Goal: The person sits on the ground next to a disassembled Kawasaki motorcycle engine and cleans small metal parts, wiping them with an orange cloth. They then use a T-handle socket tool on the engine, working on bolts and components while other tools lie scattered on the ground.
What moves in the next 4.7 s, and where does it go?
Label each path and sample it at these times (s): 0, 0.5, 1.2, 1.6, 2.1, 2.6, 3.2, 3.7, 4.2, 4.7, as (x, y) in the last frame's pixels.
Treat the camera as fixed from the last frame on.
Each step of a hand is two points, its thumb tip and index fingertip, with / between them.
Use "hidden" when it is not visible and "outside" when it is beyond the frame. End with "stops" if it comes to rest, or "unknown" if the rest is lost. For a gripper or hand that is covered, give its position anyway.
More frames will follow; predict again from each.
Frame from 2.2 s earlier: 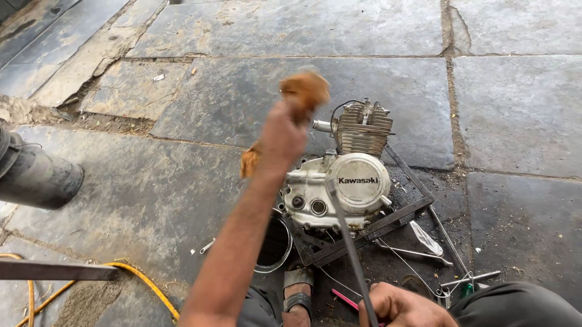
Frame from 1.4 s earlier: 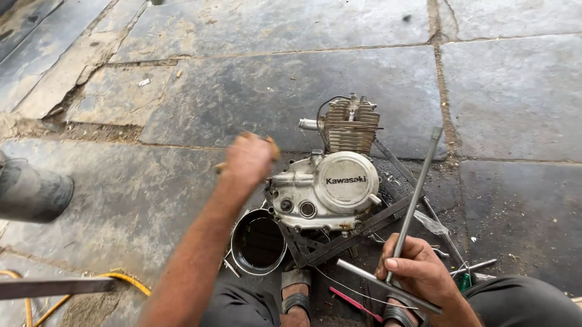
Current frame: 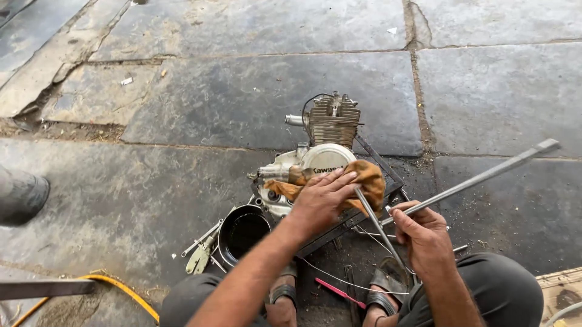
orange cloth: (358, 182) (201, 159) (187, 167) (239, 170) (249, 177) (250, 172) stops
metal T-handle socket wrench: (427, 203) (408, 232) (397, 182) (360, 166) (311, 176) (306, 177) (300, 195) (301, 208) (308, 196) (342, 209)
left hand: (344, 201)/(356, 185) (190, 155)/(194, 149) (175, 152)/(175, 144) (229, 171)/(231, 152) (265, 179)/(257, 167) (267, 176)/(262, 169) stops
right hand: (398, 214)/(395, 210) (382, 234)/(377, 215) (380, 220)/(389, 181) (373, 199)/(366, 168) (330, 204)/(315, 175) (327, 205)/(315, 181) (324, 223)/(307, 196) (328, 235)/(309, 207) (332, 230)/(316, 202) (362, 244)/(349, 213)

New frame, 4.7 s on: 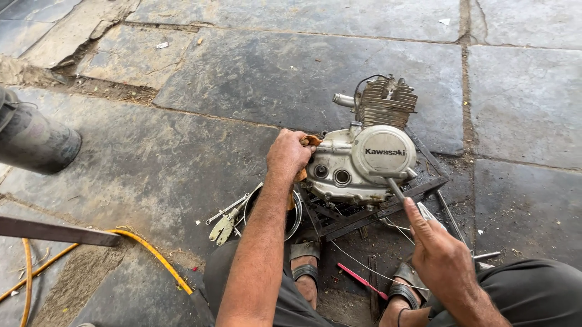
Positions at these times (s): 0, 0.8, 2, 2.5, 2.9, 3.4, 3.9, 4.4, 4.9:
orange cloth: (311, 142) (314, 141) (338, 177) (374, 273) (378, 290) stops
metal T-handle socket wrench: (398, 193) (448, 192) (508, 163) (480, 157) (474, 156) (454, 156) (457, 153) (470, 163) (479, 146)
left hand: (316, 149)/(310, 141) (315, 148)/(310, 140) (322, 156)/(329, 151) (363, 292)/(359, 279) (383, 295)/(379, 272) (401, 184)/(394, 164) (448, 178)/(441, 134) (496, 183)/(508, 123) (469, 159)/(512, 126)
right hand: (413, 231)/(409, 197) (451, 228)/(457, 197) (497, 172)/(490, 169) (464, 157)/(465, 153) (457, 156)/(456, 151) (444, 166)/(434, 155) (428, 161)/(438, 160) (434, 168)/(434, 160) (436, 160)/(437, 153)

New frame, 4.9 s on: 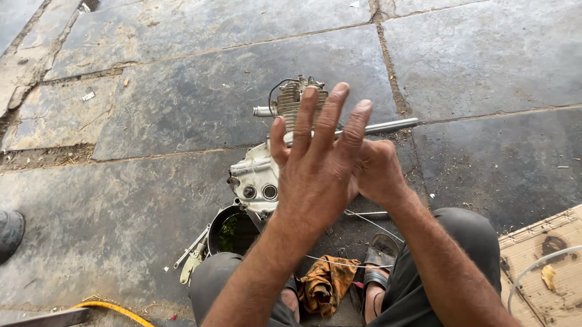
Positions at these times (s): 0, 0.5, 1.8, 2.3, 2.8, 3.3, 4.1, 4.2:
metal T-handle socket wrench: (368, 130) (349, 154) (346, 177) (401, 129) (352, 163) (359, 147) (358, 154) (347, 154)
left hand: (348, 151)/(365, 113) (381, 157)/(349, 64) (369, 176)/(340, 68) (358, 148)/(417, 116) (399, 185)/(382, 100) (329, 152)/(366, 144) (343, 145)/(358, 141) (347, 128)/(372, 131)
right hand: (336, 153)/(336, 147) (342, 162)/(341, 166) (331, 172)/(334, 155) (336, 157)/(331, 144) (341, 164)/(338, 158) (334, 161)/(332, 153) (335, 160)/(335, 155) (338, 159)/(341, 161)

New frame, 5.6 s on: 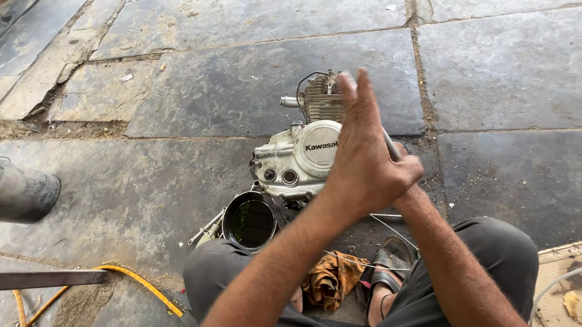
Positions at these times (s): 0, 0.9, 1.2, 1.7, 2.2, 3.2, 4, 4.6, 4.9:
metal T-handle socket wrench: (389, 147) (376, 133) (378, 134) (379, 130) (381, 128) (327, 114) (345, 113) (344, 79) (374, 118)
left hand: (406, 157)/(353, 71) (371, 136)/(383, 119) (382, 134)/(385, 116) (369, 124)/(396, 98) (373, 43)/(390, 6) (370, 129)/(361, 139) (371, 128)/(367, 128) (366, 130)/(362, 134) (384, 128)/(377, 130)
right hand: (360, 160)/(364, 155) (362, 147)/(357, 139) (365, 147)/(360, 142) (520, 105)/(459, 85) (418, 152)/(409, 82) (322, 80)/(364, 91) (344, 101)/(369, 92) (365, 98)/(377, 103) (400, 114)/(360, 84)

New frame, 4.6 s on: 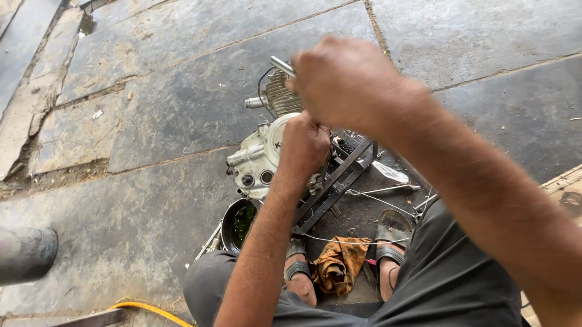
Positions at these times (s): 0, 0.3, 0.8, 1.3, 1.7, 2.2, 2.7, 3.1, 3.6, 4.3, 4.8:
metal T-handle socket wrench: (291, 73) (327, 104) (327, 105) (326, 107) (327, 102) (333, 103) (326, 105) (323, 107) (326, 108) stops
left hand: (328, 117)/(326, 121) (343, 111)/(337, 115) (342, 114)/(334, 115) (339, 117)/(336, 116) (340, 110)/(334, 115) (345, 115)/(340, 112) (338, 118)/(332, 120) (342, 119)/(334, 115) (341, 118)/(336, 117) stops
right hand: (313, 87)/(327, 88) (347, 95)/(299, 75) (316, 95)/(343, 77) (333, 83)/(304, 73) (330, 65)/(300, 46) (339, 68)/(282, 63) (331, 80)/(303, 57) (355, 88)/(341, 71) (353, 80)/(285, 91) (334, 74)/(332, 58) (348, 88)/(348, 70)

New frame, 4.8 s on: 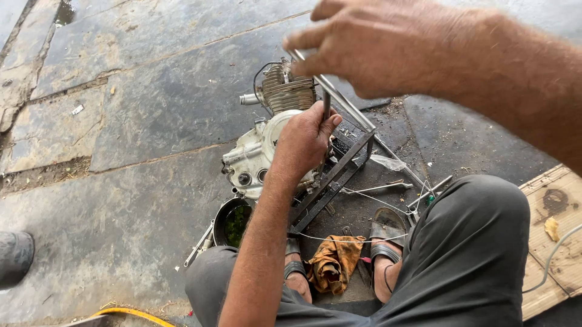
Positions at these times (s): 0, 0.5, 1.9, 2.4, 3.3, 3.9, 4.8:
metal T-handle socket wrench: (326, 104) (324, 112) (290, 93) (331, 117) (325, 119) (324, 125) (316, 107)
left hand: (339, 117)/(331, 118) (338, 116)/(323, 123) (340, 123)/(334, 125) (341, 119)/(331, 122) (336, 118)/(331, 134) (343, 120)/(338, 128) (347, 116)/(347, 115)
right hand: (349, 86)/(349, 67) (324, 101)/(273, 83) (319, 85)/(278, 68) (351, 90)/(337, 81) (300, 117)/(338, 90) (291, 104)/(325, 99) (291, 86)/(329, 76)

